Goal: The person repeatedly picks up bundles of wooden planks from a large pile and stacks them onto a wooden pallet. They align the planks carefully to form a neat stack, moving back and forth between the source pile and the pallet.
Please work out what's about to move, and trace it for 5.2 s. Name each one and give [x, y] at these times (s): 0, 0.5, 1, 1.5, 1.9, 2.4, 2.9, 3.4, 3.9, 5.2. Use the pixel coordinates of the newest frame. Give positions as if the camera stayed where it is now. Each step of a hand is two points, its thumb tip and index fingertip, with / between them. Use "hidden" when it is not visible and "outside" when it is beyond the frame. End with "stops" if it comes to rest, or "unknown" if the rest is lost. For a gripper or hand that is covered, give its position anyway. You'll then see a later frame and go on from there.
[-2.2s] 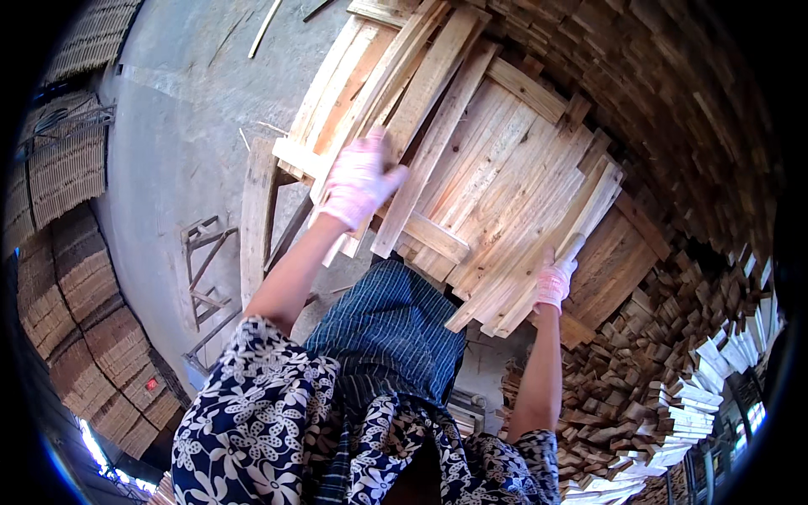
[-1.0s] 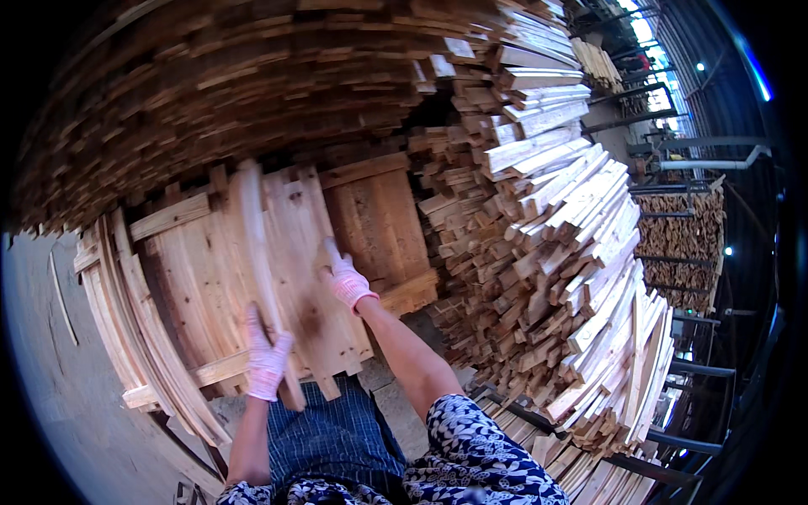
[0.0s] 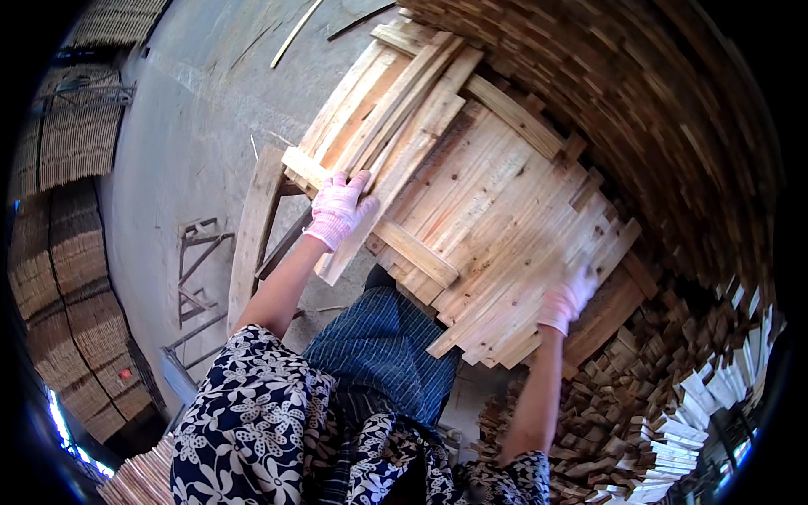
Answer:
narrow wooden plank: [578, 288] [540, 283] [540, 283] [540, 283] [540, 283] hidden hidden hidden hidden hidden
bunch of thin wooden planks: [398, 145] [396, 164] [400, 177] [405, 158] [393, 189] [570, 330] [590, 317] [591, 322] hidden hidden
small bundle of wooden planks: hidden hidden hidden hidden hidden hidden hidden [697, 422] [698, 421] [625, 394]
left hand: [375, 204]/[364, 175] [394, 159]/[383, 116] [368, 144]/[360, 115] [385, 205]/[378, 169] [382, 224]/[393, 195] [356, 139]/[345, 110] [462, 254]/[476, 228] [659, 405]/[688, 400] [693, 392]/[716, 367] [620, 367]/[617, 338]
right hand: [561, 265]/[585, 252] [420, 205]/[444, 194] [398, 201]/[435, 169] [413, 167]/[449, 137] [400, 202]/[439, 170] [544, 332]/[587, 326] [578, 318]/[603, 310] [592, 322]/[603, 317] [668, 382]/[680, 348] [616, 448]/[622, 398]

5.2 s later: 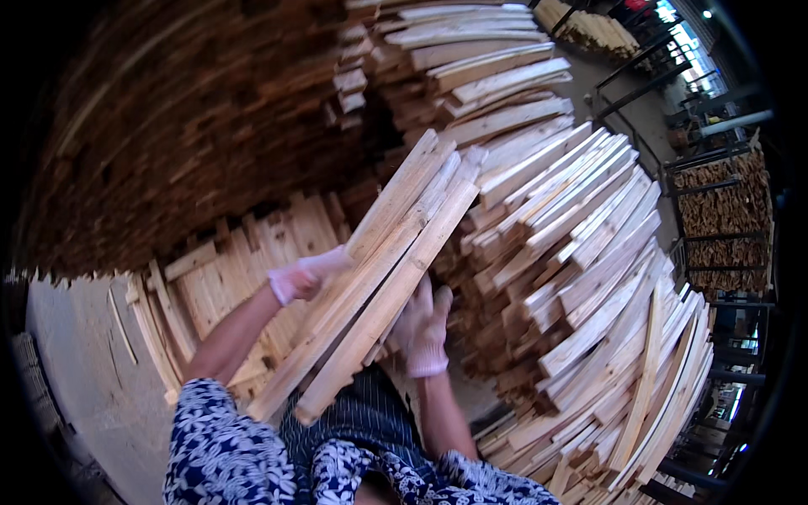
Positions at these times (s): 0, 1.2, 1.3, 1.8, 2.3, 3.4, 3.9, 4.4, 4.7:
small bundle of wooden planks: [379, 271] [238, 330] [243, 328] [235, 333] [225, 333] [230, 339] [217, 330] [215, 326] [230, 326]
pale wooden plank: hidden [296, 316] [303, 312] [283, 301] [363, 263] [386, 256] [372, 261] stops
tan wooden plank: hidden hidden hidden hidden hidden hidden [252, 336] [259, 326] [278, 349]
left hand: [350, 271]/[360, 253] [207, 364]/[186, 347] [217, 359]/[192, 343] [231, 372]/[205, 353] [309, 339]/[287, 323] [234, 358]/[201, 351] [202, 362]/[171, 356] [218, 354]/[189, 348] [231, 347]/[211, 339]
right hand: [451, 291]/[413, 265] [308, 328]/[325, 309] [322, 330]/[337, 305] [299, 317]/[295, 292] [377, 287]/[376, 261] [393, 273]/[396, 243] [302, 310]/[303, 282] [259, 348]/[257, 317] [294, 366]/[284, 332]

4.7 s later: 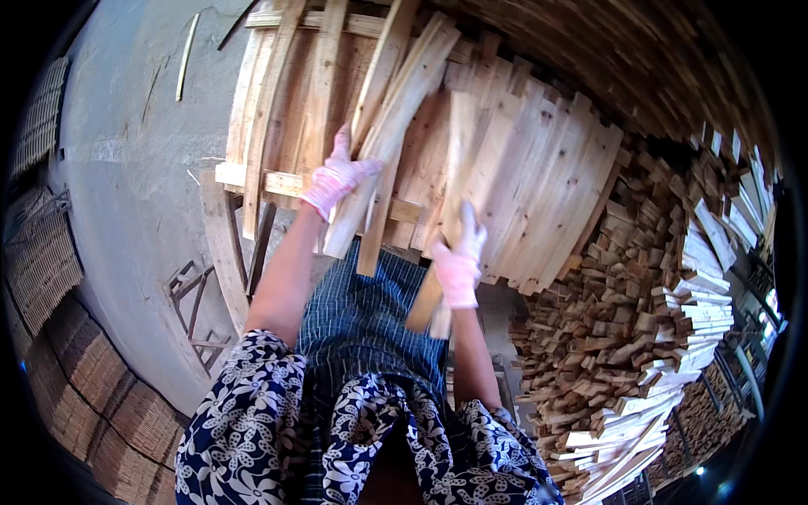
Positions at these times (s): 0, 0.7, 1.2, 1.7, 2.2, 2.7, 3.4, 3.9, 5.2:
small bundle of wooden planks: [385, 133] [387, 103] hidden hidden hidden hidden hidden hidden hidden
tan wooden plank: [452, 215] [596, 217] [596, 205] [596, 205] [596, 205] hidden hidden hidden hidden
light wooden plank: hidden hidden [557, 212] [610, 232] [597, 212] [600, 218] stops
flat wooden spacer slat: hidden [450, 112] [450, 112] [450, 112] [450, 112] [450, 112] [227, 119] [351, 111] [556, 118]
pair of pale spacer slats: hidden hidden hidden [368, 103] [344, 118] [374, 124] [244, 98] [246, 84] [372, 262]
left hand: [382, 164]/[344, 130] [368, 171]/[351, 132] [534, 252]/[513, 215] [358, 171]/[333, 140] [344, 172]/[319, 140] [391, 186]/[363, 150] [260, 131]/[252, 103] [262, 132]/[246, 106] [369, 265]/[357, 256]
right hand: [443, 240]/[468, 201] [575, 228]/[584, 204] [558, 214]/[556, 202] [607, 226]/[619, 220] [590, 217]/[592, 212] [580, 198]/[590, 184] [277, 123]/[328, 96] [406, 171]/[418, 121] [571, 136]/[539, 106]

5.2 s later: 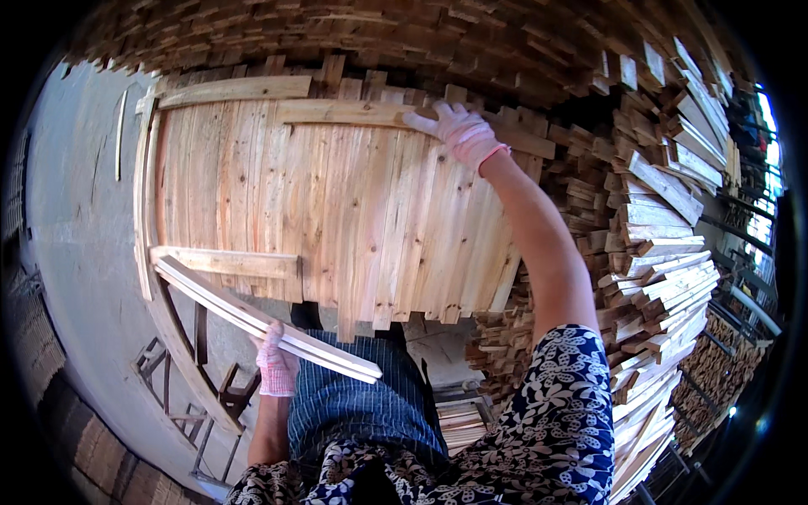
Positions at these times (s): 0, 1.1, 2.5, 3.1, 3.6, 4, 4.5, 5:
flat wooden spacer slat: [417, 120] [434, 113] stops
pair of pale spacer slats: [265, 322] [380, 335] [392, 274] [439, 277] stops
large bundle of wooden planks: hidden hidden hidden outside [617, 481] [611, 493] [607, 487] outside
left hand: [271, 325]/[263, 317] [389, 331]/[395, 327] [333, 267]/[344, 249] [437, 384]/[456, 355] [611, 462]/[622, 424] [619, 482]/[641, 451] [616, 487]/[635, 441] outside/[603, 458]
right hand: [452, 134]/[407, 115] [504, 238]/[527, 217] [443, 278]/[414, 269] [532, 500]/[552, 501] [583, 504]/[573, 496] [583, 501]/[574, 501] [597, 501]/[599, 486] outside

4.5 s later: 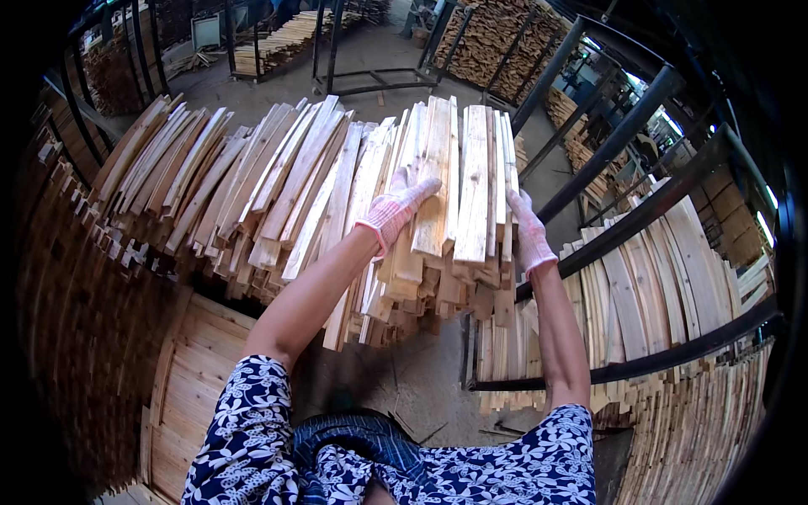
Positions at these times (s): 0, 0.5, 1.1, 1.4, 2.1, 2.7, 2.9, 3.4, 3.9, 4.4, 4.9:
large bundle of wooden planks: [457, 196] [411, 288] [380, 357] [334, 417] [192, 396] [190, 413] [198, 399] [170, 427] stops
few pale narrow planks: hidden hidden hidden hidden hidden [195, 454] [195, 480] outside outside stops
reddish wooden plank: hidden hidden hidden hidden hidden hidden hidden [172, 464] [174, 489] [180, 479] [179, 493]
left hand: [441, 188]/[394, 175] [392, 294]/[350, 250] [346, 334]/[373, 321] [294, 384]/[328, 373] [193, 432]/[196, 422] [208, 449]/[195, 456] [201, 473]/[186, 481] outside outside outside outside
right hand: [509, 192]/[506, 187] [483, 291]/[501, 260] [485, 353]/[464, 331] [439, 397]/[417, 367] [204, 363]/[202, 355] [217, 380]/[207, 350] [218, 379]/[205, 347] [190, 459]/[187, 439] [198, 486]/[176, 468] [202, 472]/[179, 456] [192, 486]/[173, 465]

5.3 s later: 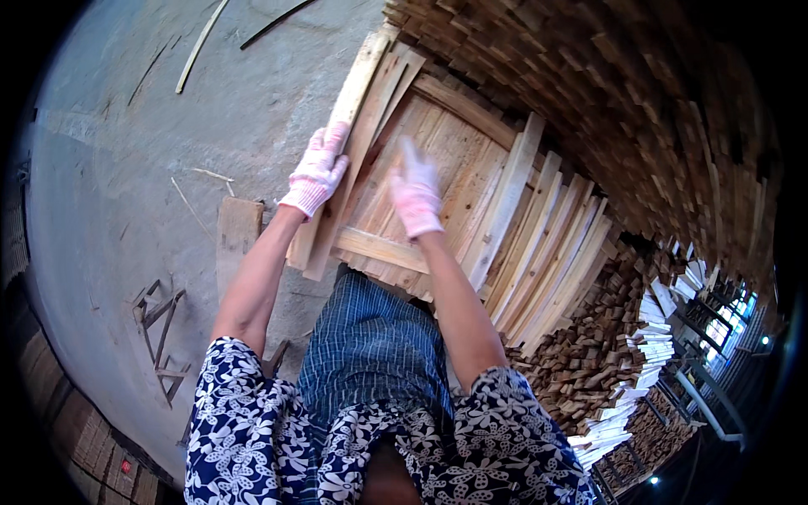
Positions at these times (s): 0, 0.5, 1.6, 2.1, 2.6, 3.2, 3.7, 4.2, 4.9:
large bundle of wooden planks: [549, 259] [549, 259] [549, 259] [549, 259] [549, 259] [550, 268] [556, 274] stops
few pale narrow planks: [335, 136] [329, 144] [329, 144] [340, 139] [336, 131] [299, 123] [308, 133] [308, 133] [328, 128]
few wide pale planks: [505, 202] [494, 207] [468, 210] [409, 185] [392, 171] [393, 180] stops
orange-tinted wooden plank: hidden hidden hidden hidden hidden [523, 251] [521, 244] [434, 197] [428, 198]
brownish wooden plank: hidden hidden hidden hidden hidden [554, 274] [554, 274] [534, 262] [457, 202]
left hand: [345, 157]/[344, 124] [496, 232]/[499, 198] [477, 218]/[480, 182] [337, 147]/[317, 132] [349, 154]/[317, 129] [332, 105]/[303, 94] [546, 257]/[514, 234] [458, 203]/[428, 170] [330, 134]/[307, 126]
right hand: [400, 170]/[415, 141] [506, 244]/[522, 229] [506, 226]/[529, 208] [417, 176]/[451, 160] [403, 153]/[432, 132] [561, 276]/[581, 281] [543, 278]/[574, 275] [533, 280]/[545, 256] [433, 221]/[476, 205]

